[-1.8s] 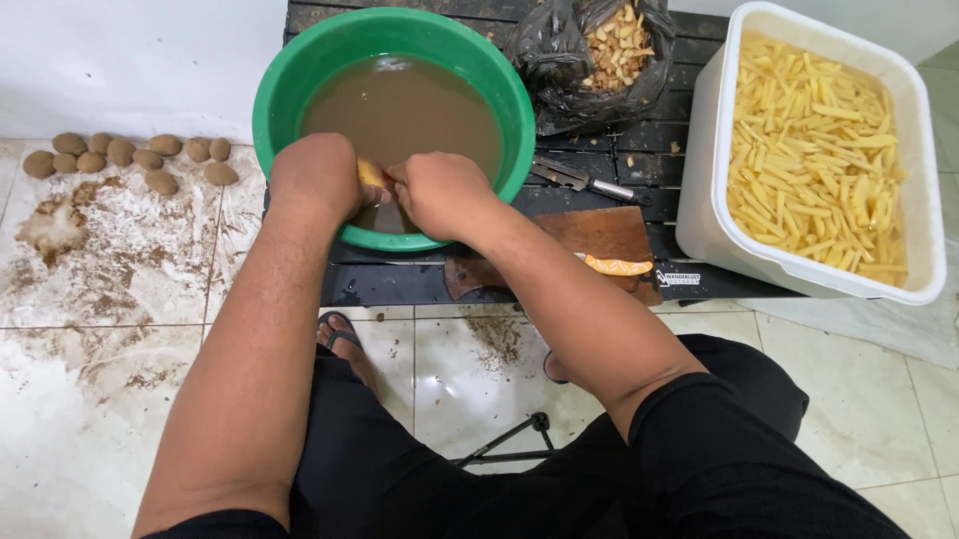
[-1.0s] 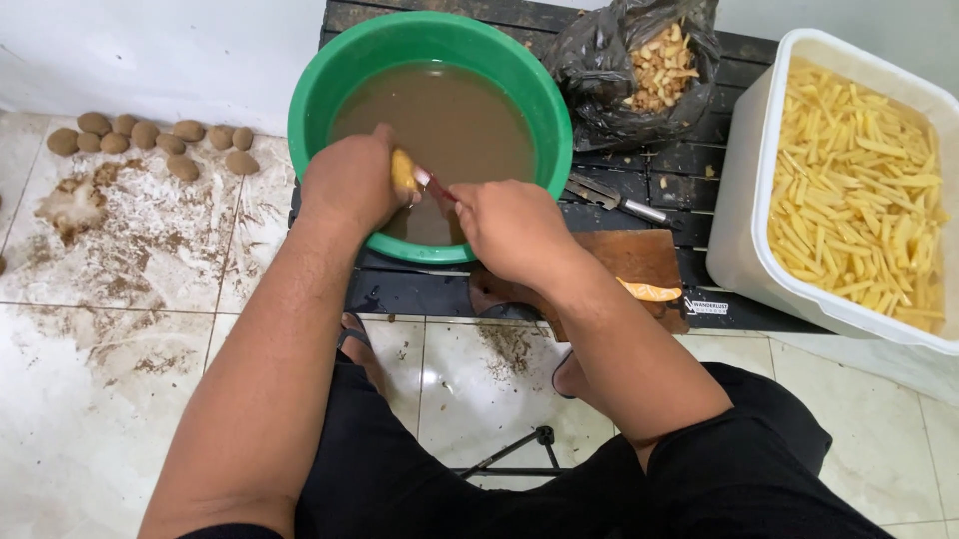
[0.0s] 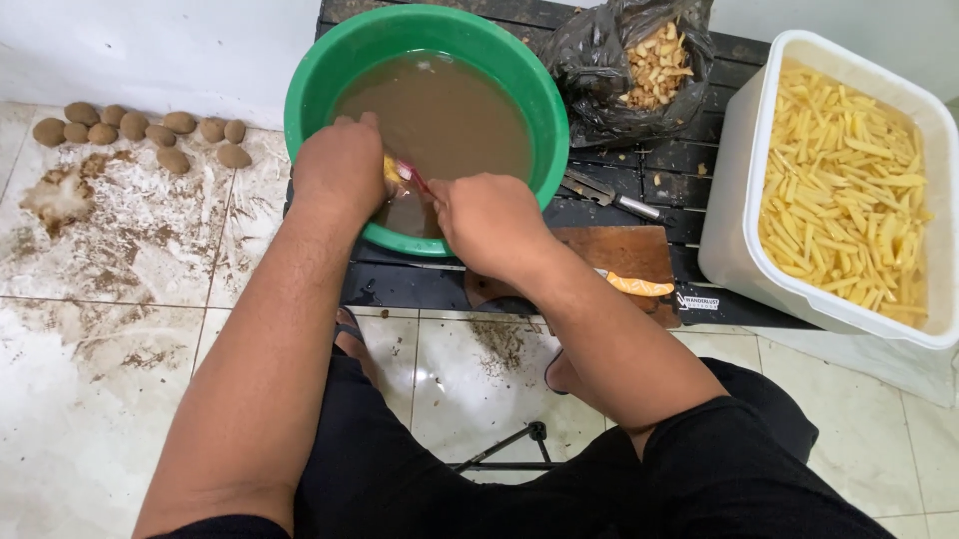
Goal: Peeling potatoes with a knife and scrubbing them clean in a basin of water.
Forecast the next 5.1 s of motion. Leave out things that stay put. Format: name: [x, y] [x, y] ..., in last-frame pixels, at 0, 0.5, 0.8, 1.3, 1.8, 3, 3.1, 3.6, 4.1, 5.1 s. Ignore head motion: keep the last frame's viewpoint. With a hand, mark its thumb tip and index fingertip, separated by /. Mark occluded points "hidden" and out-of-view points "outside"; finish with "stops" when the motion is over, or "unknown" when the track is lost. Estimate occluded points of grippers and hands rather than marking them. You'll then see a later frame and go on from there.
red toothbrush: [421, 184] [405, 174] [408, 177] [401, 180] [415, 189] [401, 175] [399, 176] [405, 183] stops
left hand: [381, 191]/[361, 145] [373, 188]/[361, 174] [370, 183]/[360, 169] [370, 183]/[361, 174] [380, 194]/[367, 171] [368, 187]/[361, 184] [363, 186]/[360, 184] [373, 192]/[362, 183] [390, 177]/[380, 173] [399, 186]/[373, 157]
right hand: [444, 203]/[440, 204] [417, 192]/[419, 200] [424, 202]/[436, 219] [418, 200]/[432, 222] [434, 205]/[444, 219] [416, 191]/[415, 201] [412, 189]/[415, 202] [420, 196]/[417, 202] [413, 199]/[395, 181] [402, 195]/[401, 175]

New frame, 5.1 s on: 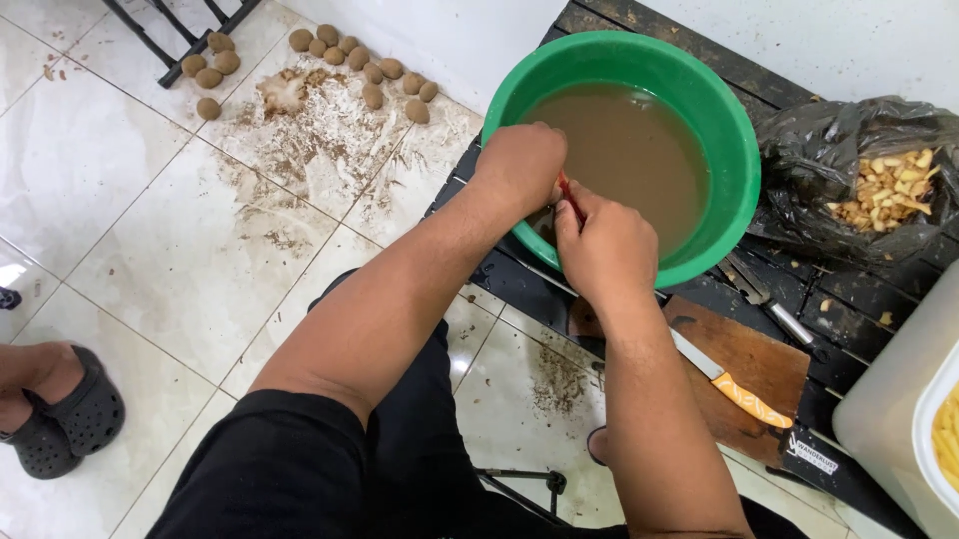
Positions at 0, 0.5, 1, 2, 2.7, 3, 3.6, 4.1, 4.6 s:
left hand: [552, 195]/[542, 160] [554, 195]/[545, 159] [556, 196]/[547, 160] [558, 191]/[547, 167] [557, 193]/[547, 166] [558, 194]/[548, 165] [552, 193]/[543, 177] [545, 183]/[554, 140] [541, 179]/[556, 130]
right hand: [560, 205]/[566, 186] [558, 205]/[567, 188] [555, 207]/[564, 190] [558, 207]/[566, 189] [558, 206]/[567, 189] [558, 205]/[568, 190] [556, 206]/[567, 189] [569, 216]/[565, 193] [567, 224]/[567, 199]

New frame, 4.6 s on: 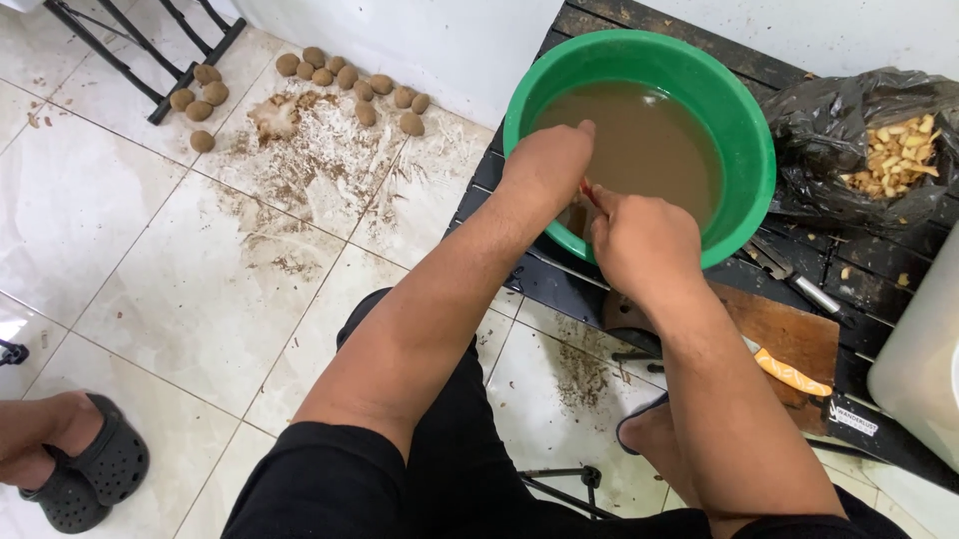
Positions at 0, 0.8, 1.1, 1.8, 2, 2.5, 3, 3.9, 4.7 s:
red toothbrush: [593, 198] [588, 189] [588, 190] [604, 194] [610, 197] [618, 201] [614, 206] [613, 195] [619, 186]
left hand: [566, 178]/[576, 130] [563, 181]/[569, 159] [564, 181]/[568, 176] [581, 187]/[573, 184] [575, 191]/[568, 178] [557, 196]/[561, 164] [551, 177]/[558, 175] [561, 170]/[565, 173] [563, 163]/[567, 166]
right hand: [603, 219]/[597, 196] [593, 212]/[590, 195] [590, 205]/[588, 197] [613, 209]/[606, 194] [632, 219]/[620, 208] [631, 219]/[629, 236] [632, 232]/[621, 233] [629, 223]/[621, 219] [636, 218]/[623, 198]

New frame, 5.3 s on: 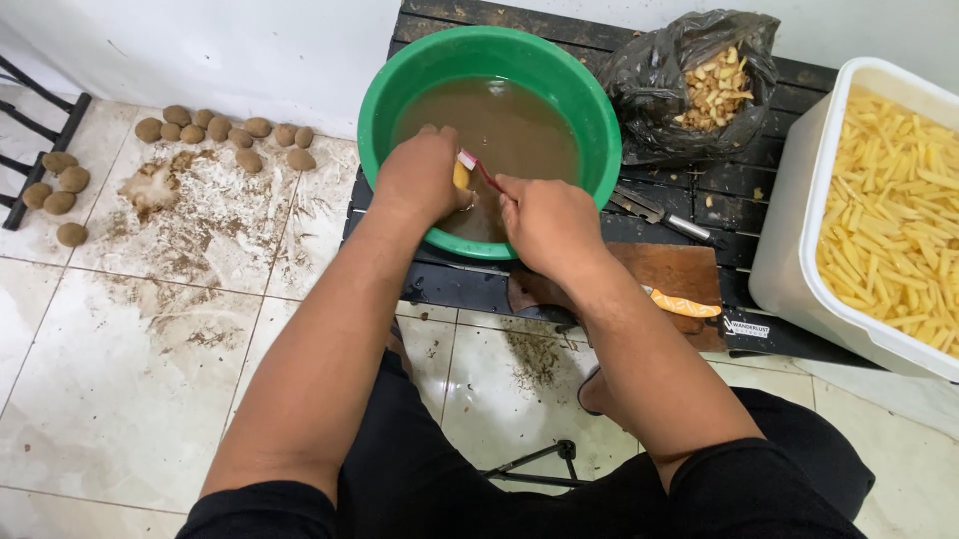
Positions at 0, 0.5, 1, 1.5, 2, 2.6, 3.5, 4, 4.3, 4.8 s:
red toothbrush: [487, 175] [504, 189] [501, 188] [494, 186] [481, 182] [472, 195] [456, 181] [461, 184] [459, 208] [470, 206]
left hand: [464, 204]/[449, 160] [469, 195]/[456, 175] [481, 190]/[453, 172] [478, 200]/[453, 176] [462, 212]/[443, 181] [449, 204]/[439, 181] [444, 192]/[435, 178] [446, 197]/[436, 180] [448, 200]/[438, 178] [458, 203]/[444, 169]
right hand: [512, 199]/[496, 185] [529, 212]/[512, 195] [531, 214]/[513, 194] [525, 215]/[509, 197] [497, 204]/[491, 202] [490, 218]/[493, 224] [464, 206]/[475, 231] [471, 216]/[479, 241] [469, 227]/[479, 240] [494, 228]/[484, 225]

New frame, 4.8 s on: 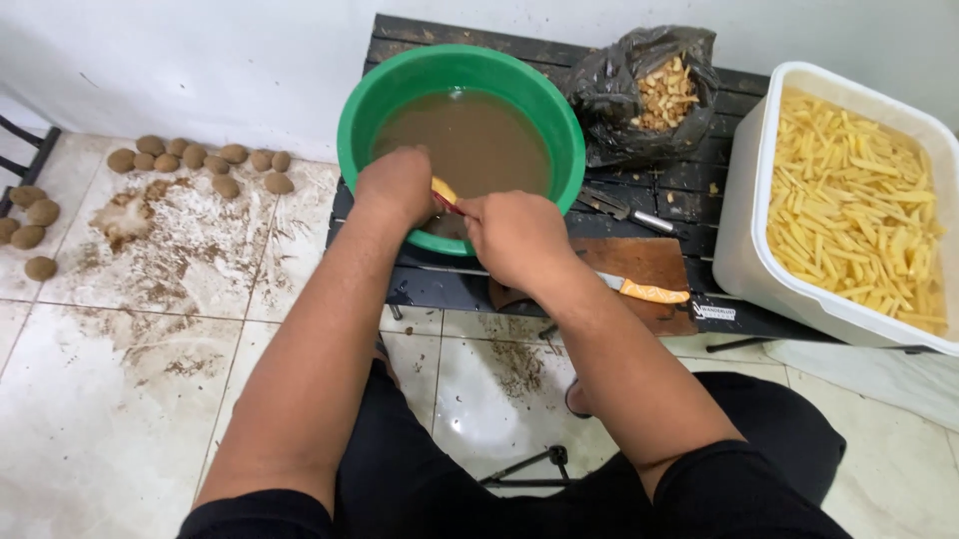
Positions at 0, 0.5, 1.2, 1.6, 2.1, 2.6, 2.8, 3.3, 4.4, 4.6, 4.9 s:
red toothbrush: [448, 205] [458, 195] [479, 171] [458, 184] [472, 190] [457, 177] [459, 187] [447, 190] [434, 192] [433, 183] [436, 192]
left hand: [436, 207]/[422, 177] [445, 207]/[429, 185] [447, 196]/[427, 171] [441, 200]/[430, 177] [439, 205]/[425, 164] [438, 195]/[415, 161] [437, 201]/[416, 164] [407, 187]/[405, 168] [395, 182]/[403, 174] stops
right hand: [472, 224]/[463, 223] [480, 221]/[467, 208] [493, 194]/[481, 181] [483, 206]/[470, 191] [491, 211]/[477, 199] [471, 199]/[461, 185] [478, 214]/[469, 196] [460, 206]/[458, 210] [447, 209]/[444, 207] [443, 205]/[439, 207] [454, 212]/[455, 222]

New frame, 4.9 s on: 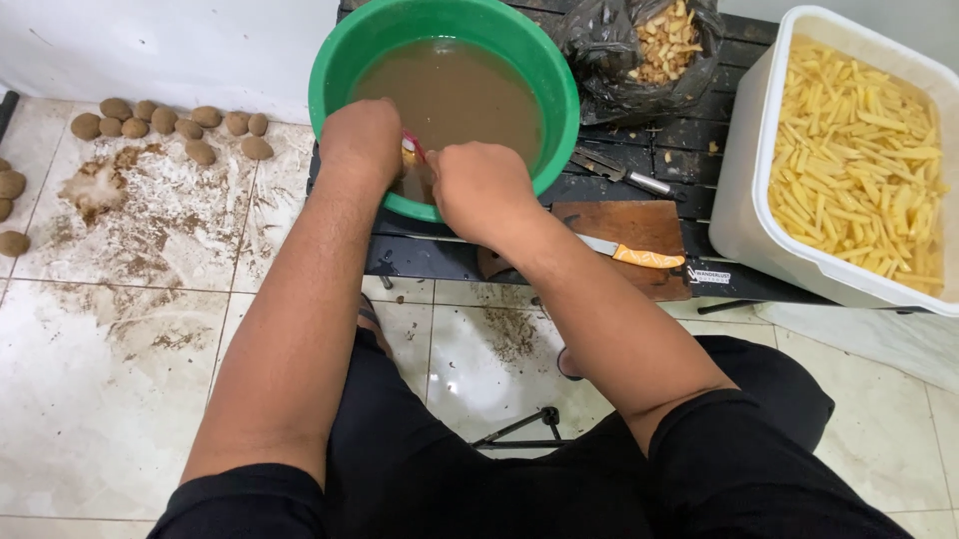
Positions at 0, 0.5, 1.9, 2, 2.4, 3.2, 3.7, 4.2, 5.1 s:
yellow potato: [408, 156] [407, 155] [409, 148] [410, 149] [408, 151] [407, 145] [412, 133] [420, 137] [423, 138]
red toothbrush: [418, 151] [421, 158] [421, 147] [425, 152] [419, 150] [410, 166] [415, 150] [436, 161] [450, 138]
left hand: [378, 141]/[385, 142] [381, 135]/[385, 138] [380, 139]/[384, 134] [381, 139]/[385, 136] [380, 137]/[383, 135] [381, 134]/[383, 132] [387, 137]/[391, 139] [423, 165]/[416, 125] [440, 167]/[416, 115]
right hand: [437, 173]/[440, 184] [443, 181]/[454, 204] [435, 169]/[432, 173] [442, 177]/[435, 178] [431, 173]/[432, 174] [424, 182]/[421, 184] [434, 166]/[419, 156] [468, 189]/[455, 176] [474, 162]/[459, 145]

